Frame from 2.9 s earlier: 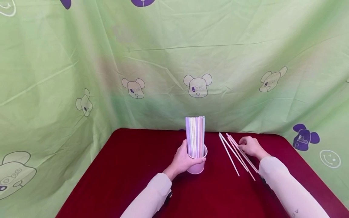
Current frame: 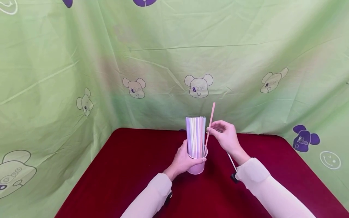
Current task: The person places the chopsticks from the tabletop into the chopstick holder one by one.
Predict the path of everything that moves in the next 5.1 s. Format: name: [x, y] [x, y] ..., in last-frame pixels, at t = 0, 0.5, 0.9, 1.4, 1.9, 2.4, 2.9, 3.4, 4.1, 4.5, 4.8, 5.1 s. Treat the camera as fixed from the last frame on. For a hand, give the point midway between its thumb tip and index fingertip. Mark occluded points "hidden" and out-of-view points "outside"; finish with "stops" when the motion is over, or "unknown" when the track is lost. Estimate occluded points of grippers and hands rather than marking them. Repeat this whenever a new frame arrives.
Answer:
peach-pink straw-like chopstick: [209, 131] [205, 140] [205, 143] stops
pale pink straw-like chopstick: [241, 152] [241, 152] [241, 152] [241, 152] [241, 152] [241, 152] [241, 152] [241, 153] [248, 154] [245, 145] [235, 130] [226, 122]
right hand: [213, 128] [208, 139] [208, 143] [210, 141] [227, 133] [237, 137] [242, 146] [245, 149] [250, 151] [247, 141] [239, 129] [230, 122]

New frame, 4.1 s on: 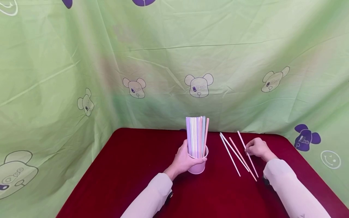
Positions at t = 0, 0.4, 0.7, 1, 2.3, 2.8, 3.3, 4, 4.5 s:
pale pink straw-like chopstick: [248, 154] [245, 145] [235, 131] [226, 123] [206, 138] [205, 141] stops
right hand: [251, 151] [248, 141] [240, 129] [230, 122] [210, 140] [210, 143] [227, 136] [243, 152] [245, 154]

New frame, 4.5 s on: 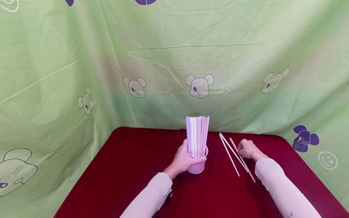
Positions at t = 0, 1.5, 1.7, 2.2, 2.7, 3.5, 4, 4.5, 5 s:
orange straw-like chopstick: [243, 160] [232, 135] [229, 129] [222, 116] [209, 133] [205, 143] stops
right hand: [245, 154] [235, 128] [233, 122] [226, 113] [214, 130] [211, 137] [227, 133] [233, 142] [237, 149]

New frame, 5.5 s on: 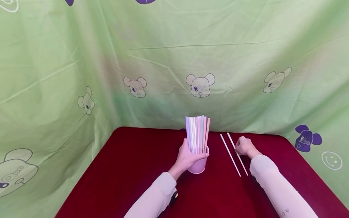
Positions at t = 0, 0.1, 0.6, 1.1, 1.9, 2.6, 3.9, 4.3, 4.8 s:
cream-white straw-like chopstick: [238, 154] [238, 154] [234, 144] [225, 121] [212, 127] [206, 141] stops
right hand: [242, 151] [242, 151] [238, 141] [229, 121] [216, 128] [210, 142] [230, 141] [232, 146] [230, 149]

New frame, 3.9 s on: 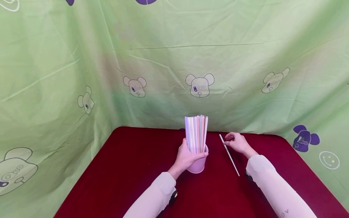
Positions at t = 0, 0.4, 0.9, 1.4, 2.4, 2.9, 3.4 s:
pale blue straw-like chopstick: [230, 155] [229, 155] [227, 156] [228, 158] [215, 123] [210, 126] [206, 140]
right hand: [229, 141] [231, 146] [229, 149] [230, 151] [220, 118] [215, 122] [210, 136]

